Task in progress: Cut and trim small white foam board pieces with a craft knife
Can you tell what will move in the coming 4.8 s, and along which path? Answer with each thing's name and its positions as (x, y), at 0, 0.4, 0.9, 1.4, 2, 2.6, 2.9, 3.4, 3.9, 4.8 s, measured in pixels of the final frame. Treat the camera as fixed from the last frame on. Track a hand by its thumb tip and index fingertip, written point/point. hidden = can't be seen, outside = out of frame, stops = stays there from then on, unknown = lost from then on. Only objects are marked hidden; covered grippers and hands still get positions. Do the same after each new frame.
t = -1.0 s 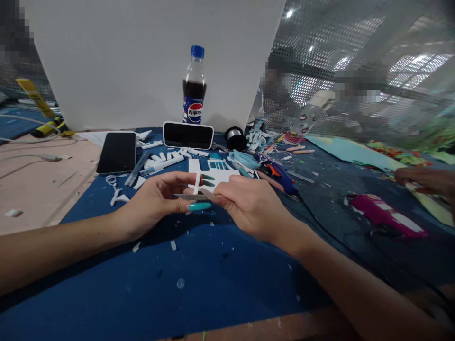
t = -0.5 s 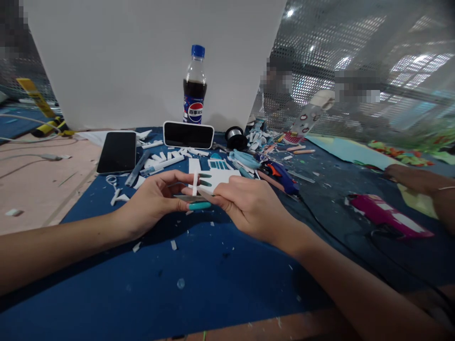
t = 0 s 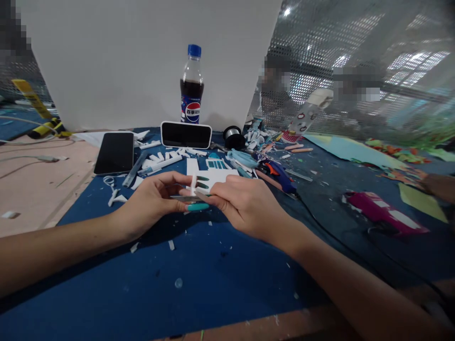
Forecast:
green-handled craft knife: (200, 199) (201, 198) (202, 196) (207, 193) (215, 187) (209, 194) (203, 195) (200, 197) stops
left hand: (195, 206)/(195, 184) (193, 207)/(193, 184) (195, 202)/(195, 182) (195, 202)/(197, 182) (199, 200)/(205, 181) (196, 201)/(198, 180) (195, 202)/(196, 179) (194, 204)/(194, 183) stops
right hand: (209, 197)/(215, 203) (209, 197)/(215, 204) (211, 194)/(219, 204) (214, 190)/(220, 198) (214, 186)/(223, 203) (214, 192)/(220, 201) (212, 193)/(218, 203) (210, 195)/(217, 203) stops

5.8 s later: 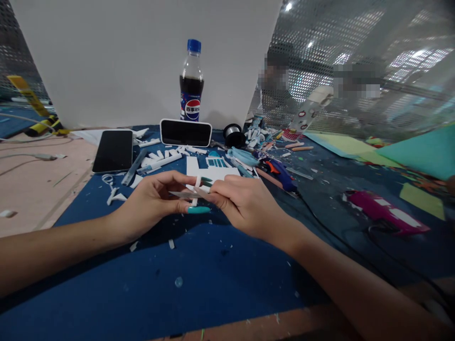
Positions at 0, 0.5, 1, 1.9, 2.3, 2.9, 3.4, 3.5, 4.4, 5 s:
green-handled craft knife: (199, 196) (200, 195) (200, 195) (199, 195) (204, 192) (216, 178) (221, 171) (223, 172) (223, 177) (215, 182)
small curved white foam board piece: (197, 189) (198, 188) (200, 193) (198, 191) (197, 191) (202, 184) (197, 181) (195, 181) (199, 179) (204, 183)
left hand: (195, 206)/(194, 185) (195, 206)/(194, 185) (197, 212)/(200, 189) (196, 211)/(200, 186) (196, 206)/(197, 183) (195, 190)/(198, 179) (180, 173)/(196, 181) (181, 171)/(196, 183) (189, 177)/(193, 182) (193, 189)/(199, 173)
right hand: (208, 195)/(216, 204) (208, 194)/(216, 203) (208, 193)/(216, 204) (208, 194)/(218, 206) (210, 190)/(220, 202) (221, 175)/(224, 196) (227, 166)/(221, 193) (227, 163)/(221, 190) (217, 170)/(218, 199) (212, 178)/(226, 215)

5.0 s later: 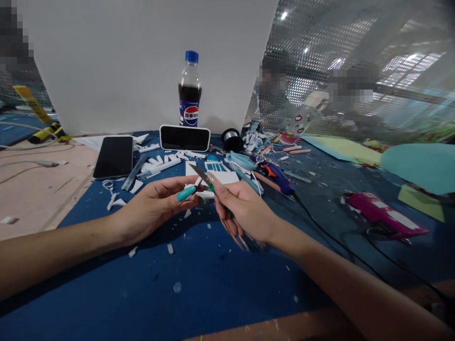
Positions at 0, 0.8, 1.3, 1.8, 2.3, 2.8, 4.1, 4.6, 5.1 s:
green-handled craft knife: (212, 187) (208, 189) (208, 186) (208, 187) (208, 188) (207, 189) (223, 180) (213, 192) (210, 197)
small curved white foam board piece: (201, 188) (198, 188) (198, 188) (198, 189) (198, 189) (198, 190) (193, 187) (193, 192) (192, 200)
left hand: (191, 193)/(196, 177) (194, 196)/(197, 180) (193, 197)/(198, 180) (191, 200)/(197, 182) (194, 198)/(197, 182) (194, 199)/(200, 186) (185, 175)/(195, 182) (196, 205)/(197, 189) (193, 213)/(199, 194)
right hand: (209, 183)/(223, 219) (207, 185)/(224, 221) (210, 184)/(225, 219) (209, 186)/(226, 219) (208, 185)/(225, 219) (207, 187)/(222, 220) (212, 188)/(212, 196) (205, 200)/(209, 210) (199, 209)/(203, 216)

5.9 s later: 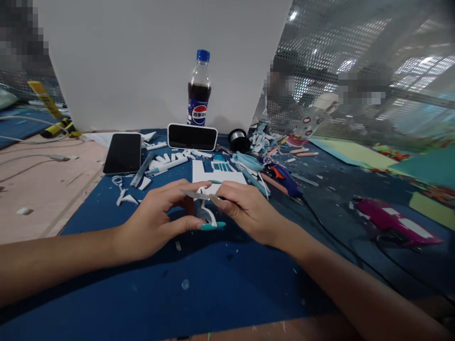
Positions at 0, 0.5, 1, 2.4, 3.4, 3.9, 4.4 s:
green-handled craft knife: (210, 198) (212, 196) (212, 197) (212, 200) (215, 191) stops
small curved white foam board piece: (205, 210) (205, 210) (204, 211) (204, 214) (202, 204) (202, 197) (207, 199)
left hand: (203, 216)/(213, 187) (204, 218)/(215, 185) (201, 216)/(216, 184) (198, 215)/(215, 187) (207, 225)/(214, 193) (206, 208)/(210, 188) (204, 212)/(213, 196)
right hand: (219, 202)/(217, 210) (220, 201)/(215, 207) (220, 202)/(217, 209) (220, 203)/(223, 212) (217, 196)/(219, 202) (217, 193)/(220, 199) (217, 192)/(217, 197)

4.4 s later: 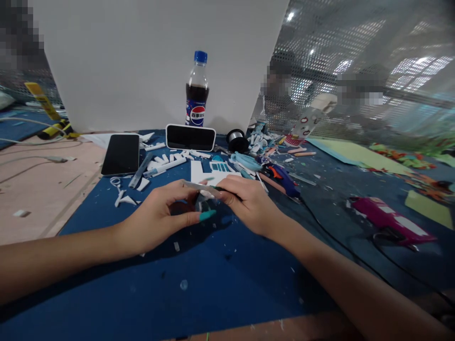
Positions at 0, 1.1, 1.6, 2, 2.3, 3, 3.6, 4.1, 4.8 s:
green-handled craft knife: (211, 190) (219, 189) (219, 184) (218, 189) (218, 189) (221, 183) (214, 193) stops
small curved white foam board piece: (205, 199) (206, 197) (206, 193) (207, 198) (208, 199) (201, 186) stops
left hand: (202, 212)/(211, 197) (200, 207)/(206, 191) (200, 203)/(205, 189) (202, 210)/(207, 195) (202, 211)/(209, 195) (200, 195)/(203, 180) (196, 197)/(204, 177) (195, 199)/(207, 178) (200, 202)/(204, 184)
right hand: (215, 193)/(215, 198) (212, 192)/(225, 206) (213, 189)/(225, 202) (213, 193)/(222, 206) (213, 194)/(220, 205) (223, 185)/(229, 199) (221, 195)/(219, 199) (219, 196)/(220, 201) (216, 196)/(219, 204)

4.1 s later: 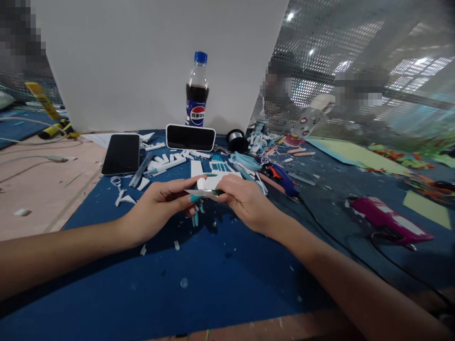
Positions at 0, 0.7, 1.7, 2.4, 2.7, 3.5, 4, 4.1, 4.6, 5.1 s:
green-handled craft knife: (213, 194) (212, 195) (207, 201) (212, 195) (209, 198) (206, 200) (206, 195) (206, 195) (205, 203) (205, 202)
small curved white foam board piece: (201, 186) (201, 187) (199, 195) (196, 189) (198, 194) (201, 196) (198, 193) (198, 193) (200, 200) (201, 199)
left hand: (195, 199)/(206, 178) (200, 201)/(204, 184) (191, 206)/(208, 190) (188, 199)/(203, 181) (190, 200)/(208, 188) (188, 201)/(206, 192) (178, 198)/(199, 190) (177, 198)/(198, 189) (185, 201)/(206, 192) (188, 203)/(209, 198)
right hand: (219, 195)/(219, 201) (216, 196)/(219, 204) (213, 202)/(220, 210) (220, 195)/(220, 203) (218, 199)/(219, 206) (216, 201)/(219, 209) (216, 199)/(220, 207) (216, 198)/(219, 207) (213, 203)/(213, 211) (215, 202)/(212, 212)

